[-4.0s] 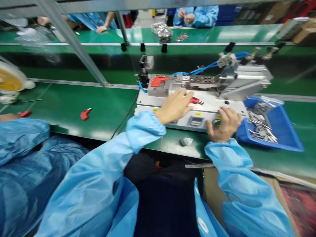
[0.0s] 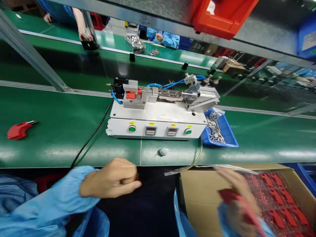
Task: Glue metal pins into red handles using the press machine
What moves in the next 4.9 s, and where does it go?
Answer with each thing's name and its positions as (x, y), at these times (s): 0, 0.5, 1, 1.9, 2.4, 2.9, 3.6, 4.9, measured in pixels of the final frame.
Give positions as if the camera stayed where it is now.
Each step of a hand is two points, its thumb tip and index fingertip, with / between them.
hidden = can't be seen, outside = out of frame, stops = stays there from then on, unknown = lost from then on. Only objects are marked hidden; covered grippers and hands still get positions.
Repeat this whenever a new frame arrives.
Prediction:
red plastic handle: (237, 204) (144, 190) (137, 169) (138, 167) (138, 168) (138, 168) (137, 168) (133, 155)
small white glue bottle: (163, 151) (163, 151) (166, 150) (170, 165) (170, 165) (168, 166) (168, 165) (169, 154)
left hand: (142, 184)/(141, 180) (139, 189)/(136, 187) (137, 165)/(132, 169) (139, 164)/(134, 169) (139, 164)/(135, 169) (139, 165)/(135, 169) (138, 164)/(134, 169) (131, 152)/(131, 150)
right hand: (233, 201)/(212, 171) (135, 208)/(128, 169) (161, 152)/(161, 148) (162, 163)/(164, 167) (162, 163)/(164, 168) (161, 164)/(163, 168) (162, 164)/(162, 166) unknown

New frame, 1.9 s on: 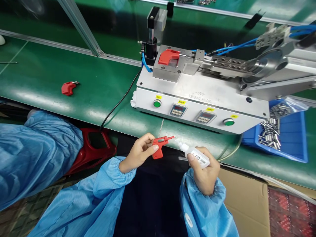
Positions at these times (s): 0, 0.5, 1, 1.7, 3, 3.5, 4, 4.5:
red plastic handle: (159, 146) (158, 147) (159, 147) (158, 146) (155, 133) (157, 130) stops
small white glue bottle: (196, 155) (195, 156) (192, 155) (193, 154) (195, 144) stops
small metal pin: hidden hidden hidden hidden hidden (248, 102) (195, 53) hidden
left hand: (161, 143)/(155, 146) (160, 144)/(155, 146) (160, 144)/(155, 147) (160, 143)/(155, 146) (154, 130)/(154, 128) (158, 127)/(158, 126) stops

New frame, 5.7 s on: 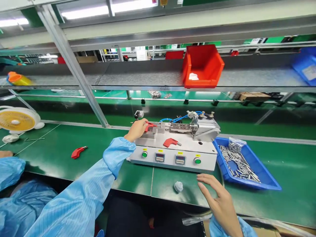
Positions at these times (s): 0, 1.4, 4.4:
left hand: (145, 123)/(148, 123) (131, 190)/(133, 188) (124, 187)/(127, 181)
right hand: (198, 181)/(195, 178) outside/(190, 234) (145, 201)/(144, 202)

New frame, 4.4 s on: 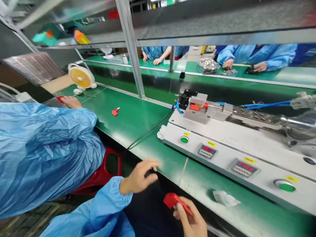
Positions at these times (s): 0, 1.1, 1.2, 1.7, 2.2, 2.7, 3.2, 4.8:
red plastic handle: (174, 201) (185, 176) (184, 176) (185, 174) (185, 177) (184, 176) (185, 176) (181, 181)
small white glue bottle: (225, 198) (223, 190) (223, 188) (222, 191) (221, 191) (221, 191) (228, 195) (214, 192)
left hand: (154, 171)/(156, 165) (194, 173)/(183, 171) (192, 172)/(181, 171) (190, 172)/(182, 172) (191, 175)/(183, 174) (191, 175)/(183, 175) (188, 176)/(187, 175) (189, 179)/(182, 172)
right hand: (175, 199)/(172, 195) (224, 190)/(219, 185) (224, 188)/(219, 185) (222, 188)/(216, 184) (221, 188)/(215, 184) (218, 188)/(215, 184) (226, 187)/(220, 188) (210, 191)/(212, 185)

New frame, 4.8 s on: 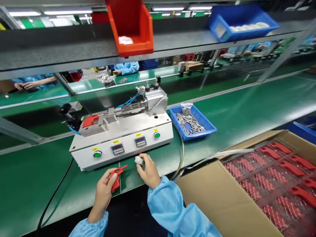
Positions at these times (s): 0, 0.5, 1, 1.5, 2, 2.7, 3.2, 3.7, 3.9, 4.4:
red plastic handle: (90, 120) (90, 120) (90, 120) (90, 120) (90, 120) (91, 114) (107, 120) (115, 123) stops
red plastic handle: (116, 178) (116, 177) (118, 177) (119, 177) (117, 171) (116, 167) (116, 166) (85, 132) (93, 106) (96, 114)
small metal pin: hidden hidden (183, 120) (173, 103) (108, 102) hidden hidden hidden hidden hidden
left hand: (117, 171)/(117, 170) (117, 172)/(118, 170) (117, 173)/(122, 171) (117, 171)/(123, 166) (119, 173)/(121, 165) (119, 170)/(120, 162) (116, 165)/(118, 159) (87, 133)/(90, 126) (91, 109)/(93, 105) (92, 116)/(95, 115)
right hand: (137, 163)/(136, 158) (174, 143)/(170, 140) (176, 113)/(179, 117) (170, 106)/(173, 100) (105, 105)/(111, 104) (97, 111)/(97, 113) (109, 115)/(110, 117) (151, 141)/(152, 141) (155, 152)/(156, 152) (150, 156)/(152, 157)

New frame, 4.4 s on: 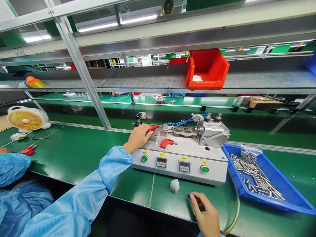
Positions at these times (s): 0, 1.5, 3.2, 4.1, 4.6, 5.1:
red plastic handle: (166, 142) (166, 142) (73, 148) hidden hidden hidden
left hand: (150, 130)/(151, 129) (142, 155)/(143, 156) (86, 151)/(87, 150) unknown
right hand: (190, 194)/(188, 196) (198, 174)/(201, 169) unknown

